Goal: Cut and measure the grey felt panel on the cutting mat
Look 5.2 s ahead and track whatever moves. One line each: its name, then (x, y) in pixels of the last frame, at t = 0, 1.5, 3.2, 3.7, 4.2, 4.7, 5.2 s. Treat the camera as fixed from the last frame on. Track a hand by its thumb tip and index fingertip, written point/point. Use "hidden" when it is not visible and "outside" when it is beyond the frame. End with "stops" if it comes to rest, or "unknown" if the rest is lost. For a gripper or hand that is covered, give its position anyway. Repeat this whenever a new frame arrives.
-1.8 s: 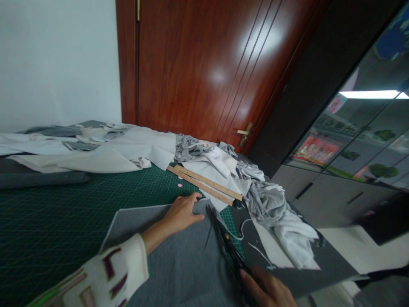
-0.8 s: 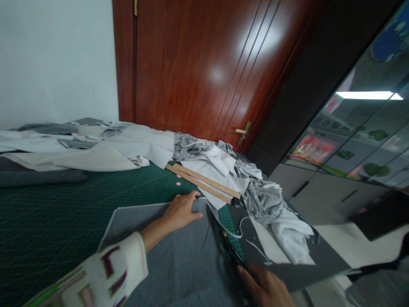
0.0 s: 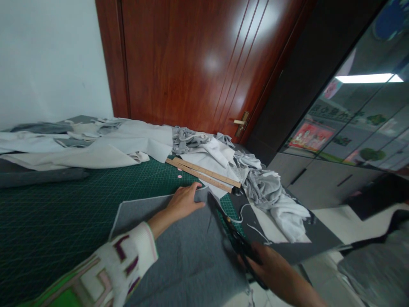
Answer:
grey felt panel: (182, 254) (185, 248) (181, 233) (180, 234) (181, 233) (184, 244) (181, 247)
black tailor scissors: (235, 234) (231, 224) hidden hidden (230, 210) (231, 186) (210, 169)
left hand: (203, 204)/(201, 188) (203, 197)/(200, 200) (200, 198)/(198, 199) (201, 199)/(197, 201) (200, 195)/(199, 196) (209, 197)/(208, 203) (215, 213)/(215, 218)
right hand: (242, 255)/(248, 263) (238, 239)/(242, 250) unknown

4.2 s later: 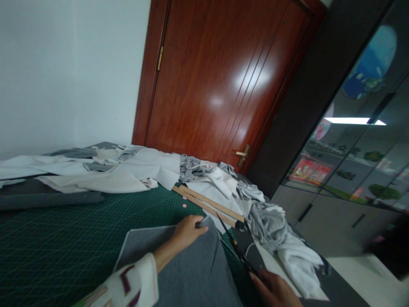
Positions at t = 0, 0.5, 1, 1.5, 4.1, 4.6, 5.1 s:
grey felt panel: (184, 273) (189, 285) (187, 288) (188, 281) (209, 285) (228, 262) outside
black tailor scissors: (238, 247) (238, 220) (217, 200) (217, 199) (221, 202) stops
left hand: (206, 228)/(205, 229) (217, 231)/(214, 238) (223, 249)/(223, 255) (217, 236)/(215, 244) (222, 180)/(206, 184) unknown
right hand: (249, 274)/(258, 295) (245, 227)/(256, 240) (223, 204)/(229, 203) (228, 205)/(230, 200) outside unknown

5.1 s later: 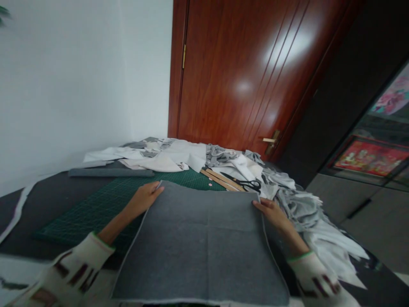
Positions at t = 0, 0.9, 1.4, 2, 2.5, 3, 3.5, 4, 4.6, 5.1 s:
grey felt panel: (204, 247) (199, 225) (199, 210) (203, 221) stops
yellowish wooden ruler: (227, 181) (227, 181) (227, 181) (227, 181) (228, 180) (230, 181) (225, 180) (226, 185) (217, 195) (195, 198)
left hand: (166, 186)/(162, 192) (161, 189)/(159, 191) (155, 188)/(159, 191) (192, 212)/(196, 193) (200, 230)/(207, 207) (196, 228)/(208, 208) (197, 231)/(197, 199) (198, 232)/(198, 200) (196, 207)/(204, 194) (196, 218)/(200, 198)
right hand: (252, 200)/(251, 204) (242, 243)/(245, 221) unknown

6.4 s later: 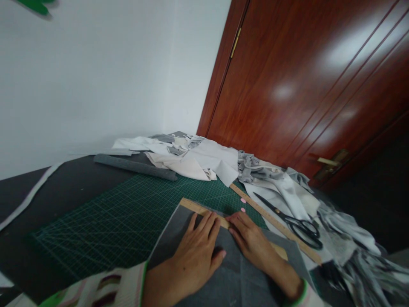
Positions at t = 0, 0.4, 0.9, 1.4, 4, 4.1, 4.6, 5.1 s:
yellowish wooden ruler: (227, 223) (228, 223) (233, 226) (232, 220) (239, 236) (238, 234) (233, 233) (231, 232)
left hand: (224, 254)/(222, 223) (223, 251)/(221, 223) (220, 248)/(220, 221) (222, 245)/(222, 218) (223, 263)/(226, 229) (222, 264)/(225, 230) (222, 263)/(226, 230) (219, 262)/(224, 229)
right hand: (232, 228)/(222, 222) (232, 228)/(224, 224) (268, 245)/(261, 240) (271, 241)/(267, 235) unknown

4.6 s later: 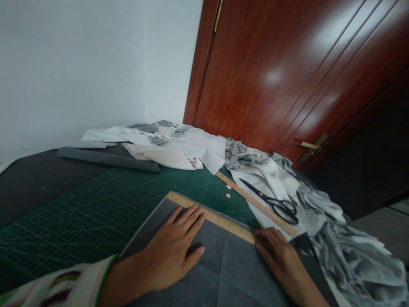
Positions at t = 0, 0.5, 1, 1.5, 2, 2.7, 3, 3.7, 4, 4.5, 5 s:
yellowish wooden ruler: (216, 219) (215, 218) (215, 218) (214, 219) (214, 219) (211, 218) (208, 218) (212, 221) (214, 221) (220, 221) (222, 219)
pink tailor's chalk: (229, 187) (229, 187) (227, 186) (228, 186) (231, 187) (187, 191) (187, 190) hidden hidden hidden hidden
left hand: (204, 248)/(208, 217) (200, 247)/(207, 217) (198, 245)/(205, 217) (199, 246)/(205, 217) (201, 247)/(205, 217) (200, 246)/(199, 212) (199, 245)/(199, 212) (192, 244)/(195, 215) (192, 241)/(195, 213) (191, 234)/(198, 213) (192, 232)/(199, 213)
right hand: (260, 243)/(254, 238) (259, 243)/(254, 240) (237, 194)/(229, 191) (233, 191)/(226, 185) (230, 190)/(229, 193) (184, 192)/(187, 195) (182, 188)/(185, 192) (222, 217)/(227, 227) (254, 239)/(252, 249) (276, 256)/(271, 262) (279, 254)/(273, 260)

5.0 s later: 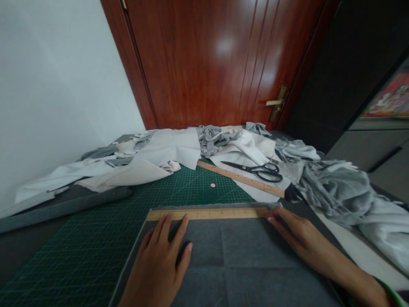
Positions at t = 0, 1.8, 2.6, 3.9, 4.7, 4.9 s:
yellowish wooden ruler: (212, 213) (209, 216) (203, 218) (205, 216) (209, 214) (209, 213)
pink tailor's chalk: hidden (214, 202) (157, 211) (195, 209) (220, 207) (225, 206)
left hand: (185, 242)/(187, 219) (188, 248)/(188, 220) (193, 249)/(189, 221) (193, 247)/(187, 221) (189, 243)/(186, 219) (189, 243)/(186, 219)
right hand: (271, 220)/(269, 226) (211, 204)/(219, 211) (157, 210)/(159, 215) (193, 209)/(198, 211) (218, 206)/(221, 208) (223, 205)/(226, 208)

